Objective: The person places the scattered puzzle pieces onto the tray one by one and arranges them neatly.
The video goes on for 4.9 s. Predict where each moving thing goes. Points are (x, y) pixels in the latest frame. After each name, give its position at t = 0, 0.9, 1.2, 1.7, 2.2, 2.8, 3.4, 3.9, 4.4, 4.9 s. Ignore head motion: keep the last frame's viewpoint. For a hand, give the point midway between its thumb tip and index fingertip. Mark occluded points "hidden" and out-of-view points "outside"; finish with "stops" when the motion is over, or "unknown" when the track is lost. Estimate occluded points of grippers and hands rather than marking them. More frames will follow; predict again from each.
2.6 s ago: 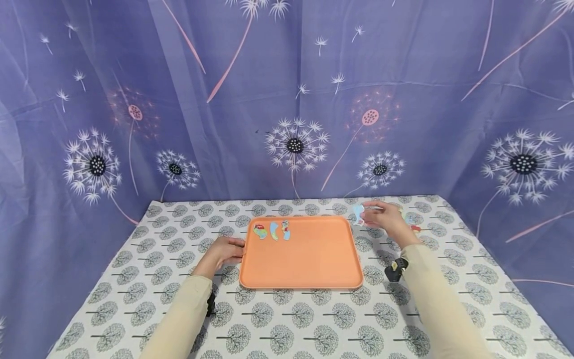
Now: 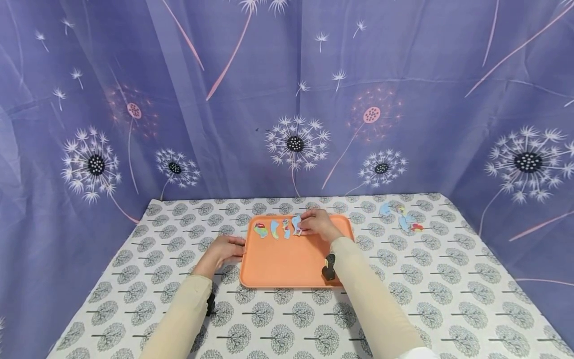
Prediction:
right hand: (302, 221) (301, 223) (302, 223) (306, 219) (328, 209) (372, 207) (414, 212) (422, 222) (422, 224) (420, 226)

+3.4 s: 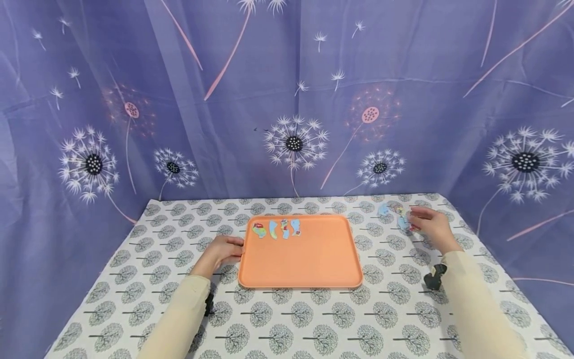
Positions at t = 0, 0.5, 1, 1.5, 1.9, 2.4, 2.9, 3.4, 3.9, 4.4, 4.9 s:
red puzzle piece: (414, 227) (414, 227) (415, 227) (415, 227) (414, 225) (405, 219) (381, 211) (358, 208) (338, 207) (318, 213) (307, 222)
right hand: (412, 212) (421, 222) (421, 224) (419, 226) (420, 223) (412, 218) (390, 211) (365, 208) (344, 206) (324, 212) (312, 221)

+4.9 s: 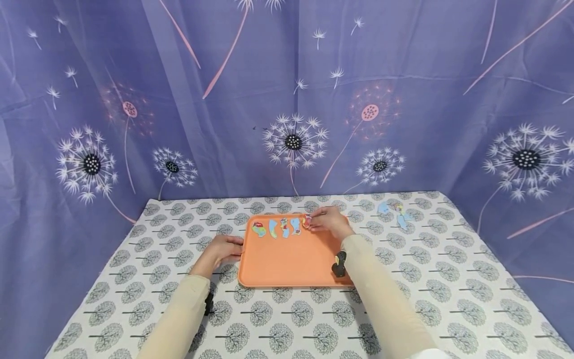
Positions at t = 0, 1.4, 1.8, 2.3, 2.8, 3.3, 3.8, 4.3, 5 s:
right hand: (312, 220) (312, 222) (316, 215) (342, 203) (379, 200) (407, 211) (407, 218) stops

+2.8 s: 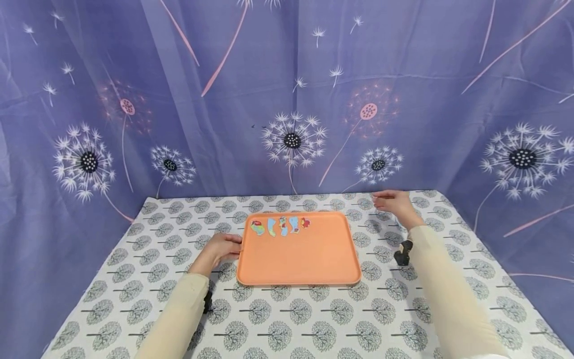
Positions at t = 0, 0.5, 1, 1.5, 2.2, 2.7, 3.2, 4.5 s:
narrow light blue puzzle piece: (400, 221) (400, 221) (400, 221) (399, 219) (400, 218) (384, 211) (357, 206) (316, 222)
right hand: (378, 198) (405, 210) (405, 217) (404, 218) (405, 217) (391, 208) (364, 205) (322, 218)

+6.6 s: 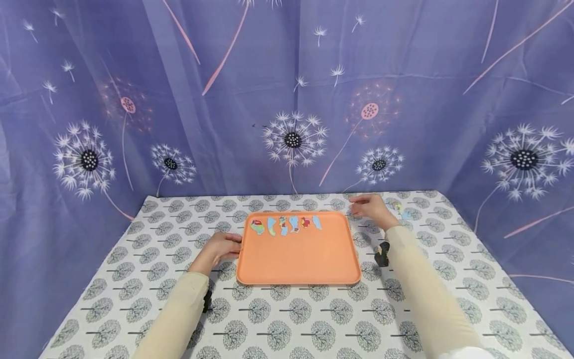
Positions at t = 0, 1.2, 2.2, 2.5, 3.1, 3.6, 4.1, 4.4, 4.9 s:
blue and yellow puzzle piece: (401, 210) (401, 210) (405, 210) (405, 212) (397, 212) (382, 211) (363, 210) (350, 210) (334, 217)
right hand: (355, 204) (410, 211) (410, 212) (411, 211) (403, 208) (388, 208) (369, 206) (356, 206) (339, 214)

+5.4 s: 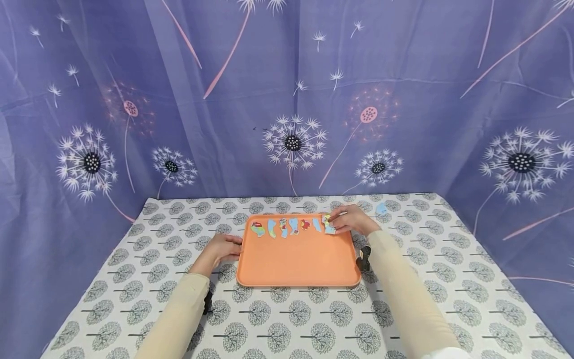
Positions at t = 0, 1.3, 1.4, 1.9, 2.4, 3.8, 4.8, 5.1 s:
right hand: (334, 222) (335, 221) (337, 219) (358, 207) (385, 201) (387, 208) stops

